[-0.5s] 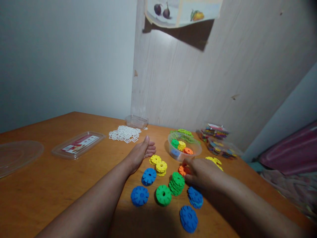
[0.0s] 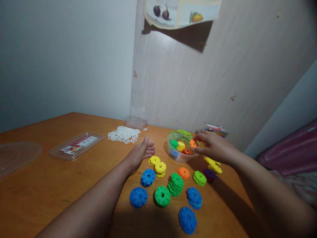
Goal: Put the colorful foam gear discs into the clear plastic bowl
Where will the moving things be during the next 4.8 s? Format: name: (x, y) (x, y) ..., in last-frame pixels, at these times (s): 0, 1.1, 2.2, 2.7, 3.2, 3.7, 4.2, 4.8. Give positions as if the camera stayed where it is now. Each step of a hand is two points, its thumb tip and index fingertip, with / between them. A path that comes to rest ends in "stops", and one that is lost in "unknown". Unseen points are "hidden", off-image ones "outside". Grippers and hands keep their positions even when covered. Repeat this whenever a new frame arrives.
orange gear disc: (194, 143) (187, 149) (187, 152) stops
orange gear disc: (184, 172) (184, 172) (184, 172) (184, 172) (184, 172) (184, 172) (183, 171) (194, 146)
right hand: (194, 148)/(194, 143) (187, 155)/(184, 137) (207, 150)/(202, 145) (196, 158)/(193, 157) (194, 159)/(191, 157) (192, 177)/(193, 177) (188, 176)/(192, 175) (195, 152)/(195, 146)

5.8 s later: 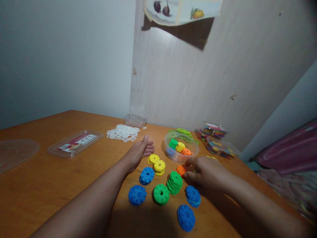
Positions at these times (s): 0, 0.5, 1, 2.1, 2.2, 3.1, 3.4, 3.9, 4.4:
orange gear disc: (181, 170) (181, 169) (191, 147) (186, 151) (186, 151) (186, 151) hidden hidden hidden
orange gear disc: hidden hidden (182, 171) (181, 169) (181, 169) (192, 148) (189, 146) (187, 152) (186, 152)
right hand: (189, 174)/(189, 171) (185, 174)/(188, 172) (193, 152)/(191, 146) (186, 176)/(189, 173) (185, 175)/(190, 174) (193, 153)/(194, 149) (190, 148)/(193, 145) (186, 150)/(184, 149) (189, 148)/(188, 149)

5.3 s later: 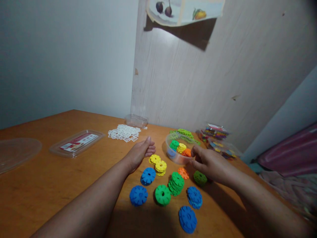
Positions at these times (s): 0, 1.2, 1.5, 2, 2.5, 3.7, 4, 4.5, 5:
orange gear disc: (183, 173) (195, 168) (194, 146) (188, 152) stops
right hand: (192, 162)/(193, 160) (197, 172)/(196, 166) (195, 150)/(197, 147) (199, 158)/(199, 159) (186, 177)/(188, 177) (190, 180)/(186, 175) (190, 180)/(187, 176) (187, 180)/(187, 174) (189, 181)/(189, 175)

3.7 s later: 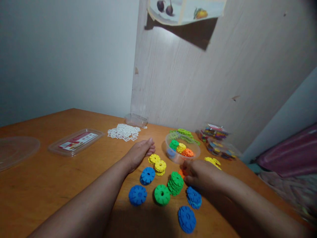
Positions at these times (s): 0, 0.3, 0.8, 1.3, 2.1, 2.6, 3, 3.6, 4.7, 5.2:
orange gear disc: (182, 173) (182, 173) (183, 173) (184, 175) (181, 173) (182, 171) (191, 157) (189, 149) (189, 155) (189, 155)
right hand: (190, 180)/(186, 175) (189, 180)/(186, 176) (187, 180)/(187, 174) (189, 181)/(189, 175) (187, 180)/(187, 178) (184, 174)/(190, 179) (196, 158)/(196, 161) (194, 147)/(196, 151) (191, 147)/(189, 147) (192, 159)/(188, 158)

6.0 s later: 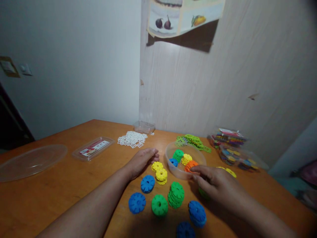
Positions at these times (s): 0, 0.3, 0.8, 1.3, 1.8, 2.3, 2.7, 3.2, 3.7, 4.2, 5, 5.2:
lime green gear disc: (204, 191) (204, 191) (204, 191) (204, 191) (204, 191) (204, 191) (204, 191) (204, 191) (204, 191) (205, 187) (216, 183) (220, 178)
right hand: (196, 177)/(190, 175) (211, 166)/(205, 160) (219, 162)/(216, 160) (222, 173)/(221, 174) (222, 186)/(214, 183) (214, 193)/(206, 180) (220, 181)/(216, 176) (221, 191)/(219, 185) (216, 191)/(211, 180) (207, 194)/(207, 187) (218, 191)/(215, 183) (219, 184)/(217, 175)

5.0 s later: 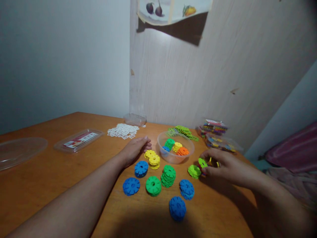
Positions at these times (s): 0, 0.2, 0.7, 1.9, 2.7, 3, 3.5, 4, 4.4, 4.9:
lime green gear disc: (203, 163) (206, 159) (189, 149) (171, 156) stops
lime green gear disc: (194, 171) (194, 171) (194, 171) (194, 171) (194, 171) (194, 171) (194, 171) (199, 166) (185, 147) (174, 151)
right hand: (204, 170)/(202, 164) (205, 164)/(204, 158) (192, 152)/(190, 149) (175, 150)/(177, 153) (175, 154)/(174, 156) (190, 150)/(188, 151) (202, 177)/(194, 166) (205, 170)/(204, 167) (190, 151)/(189, 147) (179, 155)/(177, 151)

